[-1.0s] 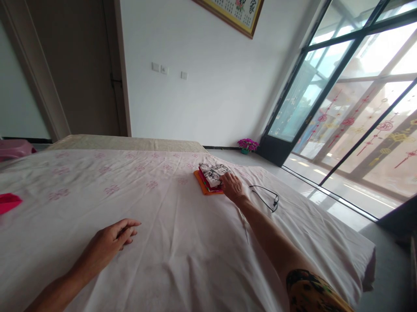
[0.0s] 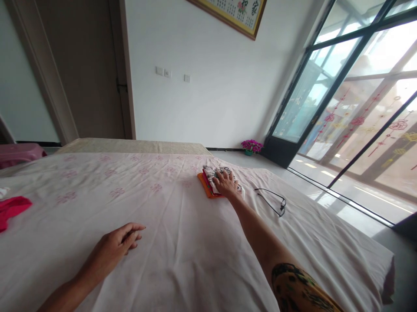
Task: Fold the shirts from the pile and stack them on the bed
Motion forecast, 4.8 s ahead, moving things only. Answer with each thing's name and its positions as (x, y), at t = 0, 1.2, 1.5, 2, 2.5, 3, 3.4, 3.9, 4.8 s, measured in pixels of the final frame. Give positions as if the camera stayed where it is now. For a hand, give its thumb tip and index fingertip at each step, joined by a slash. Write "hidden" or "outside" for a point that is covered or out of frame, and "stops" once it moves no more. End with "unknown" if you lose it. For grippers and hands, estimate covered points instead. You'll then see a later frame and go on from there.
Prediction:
white T-shirt with red and black print: (3, 192) (3, 192) outside outside (92, 235) (116, 230) (105, 235) (115, 236) (109, 239)
left hand: (138, 232)/(142, 230) (75, 219)/(86, 206) outside outside (91, 215)/(100, 202) (58, 231)/(63, 221) (53, 226)/(57, 223) (60, 227)/(63, 224) (70, 225)/(80, 221)
right hand: (214, 178)/(217, 172) (179, 214)/(178, 203) (179, 214)/(178, 204) (179, 213)/(177, 203) (181, 213)/(179, 204) (178, 214)/(173, 207) (159, 230)/(158, 231) (176, 211)/(176, 215) (166, 229)/(163, 212)

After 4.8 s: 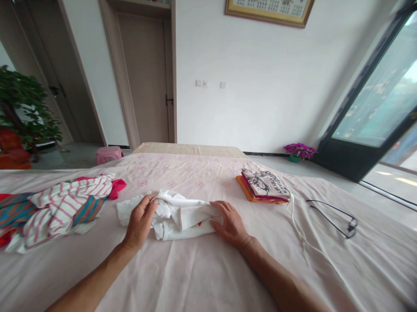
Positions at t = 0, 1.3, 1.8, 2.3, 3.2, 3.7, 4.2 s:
white T-shirt with red and black print: (179, 215) (175, 179) (189, 159) (188, 187) (186, 211) (186, 218) (176, 207)
left hand: (156, 200)/(159, 200) (117, 147)/(127, 145) (146, 134)/(145, 140) (147, 190)/(142, 186) (115, 214)/(119, 207) (156, 200)/(148, 202) (130, 174)/(128, 170)
right hand: (213, 220)/(211, 205) (224, 169)/(222, 172) (225, 137)/(227, 141) (226, 211)/(218, 209) (242, 242)/(232, 241) (212, 179)/(215, 182) (212, 171)/(212, 172)

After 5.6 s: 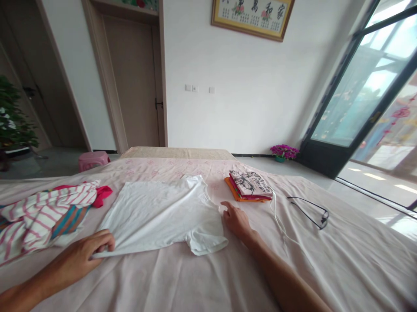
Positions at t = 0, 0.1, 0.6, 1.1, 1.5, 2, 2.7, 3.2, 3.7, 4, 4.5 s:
white T-shirt with red and black print: (166, 214) (165, 215) (167, 215) (164, 225) (167, 226) (167, 224) (165, 227) (167, 222) stops
left hand: (91, 259)/(106, 253) (90, 263)/(107, 257) (95, 262)/(109, 259) (161, 206)/(162, 204) (157, 199)/(156, 190) (146, 194)/(143, 189) (166, 207)/(165, 195) (166, 207)/(166, 196) (166, 207)/(165, 196) (167, 206)/(166, 196) (162, 213)/(163, 202)
right hand: (227, 211)/(222, 204) (226, 209)/(224, 204) (228, 213)/(221, 206) (198, 195)/(199, 187) (191, 194)/(194, 185) (200, 190)/(204, 183) (208, 197)/(206, 194) (234, 181)/(232, 176) (243, 176)/(245, 172) (242, 181)/(244, 175) (237, 248)/(220, 243)

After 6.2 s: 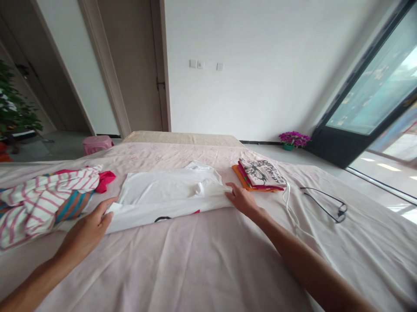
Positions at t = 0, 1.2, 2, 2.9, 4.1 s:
right hand: (227, 193)/(226, 186) (211, 195)/(214, 184) (215, 194)/(218, 184) (217, 194)/(219, 184) (213, 192)/(216, 182)

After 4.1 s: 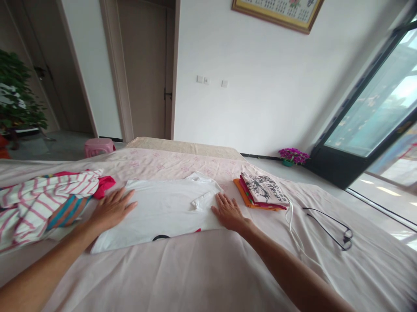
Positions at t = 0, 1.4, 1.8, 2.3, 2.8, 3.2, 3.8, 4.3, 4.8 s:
white T-shirt with red and black print: (166, 210) (170, 213) (169, 215) (169, 217) (168, 220) (163, 219) stops
left hand: (133, 204)/(131, 192) (135, 184)/(136, 178) (136, 183)/(136, 181) (119, 204)/(123, 201) (117, 215)/(126, 214) (206, 224)/(211, 212) (214, 217)/(223, 217) (207, 214)/(217, 209) (212, 215)/(220, 216)
right hand: (214, 207)/(217, 196) (201, 173)/(200, 173) (216, 185)/(210, 179) (223, 195)/(221, 197) (227, 211)/(220, 208) (229, 193)/(226, 185) (223, 188)/(221, 187) (224, 188)/(218, 186) (222, 189)/(219, 183)

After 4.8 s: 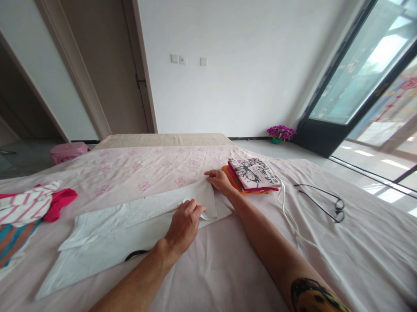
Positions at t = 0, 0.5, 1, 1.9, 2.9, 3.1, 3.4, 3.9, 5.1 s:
white T-shirt with red and black print: (140, 229) (139, 229) (139, 229) (152, 219) (146, 224) (146, 223) (150, 222) (152, 221) (153, 220)
left hand: (197, 214)/(206, 213) (198, 216)/(204, 212) (210, 218)/(212, 219) (127, 219)/(120, 203) (110, 225)/(103, 210) unknown
right hand: (209, 180)/(205, 174) (205, 181)/(205, 176) (206, 178)/(205, 172) (185, 203)/(187, 187) (174, 215)/(173, 197) (173, 221)/(171, 202) (183, 193)/(185, 182) (195, 194)/(202, 182) (208, 180)/(208, 177)

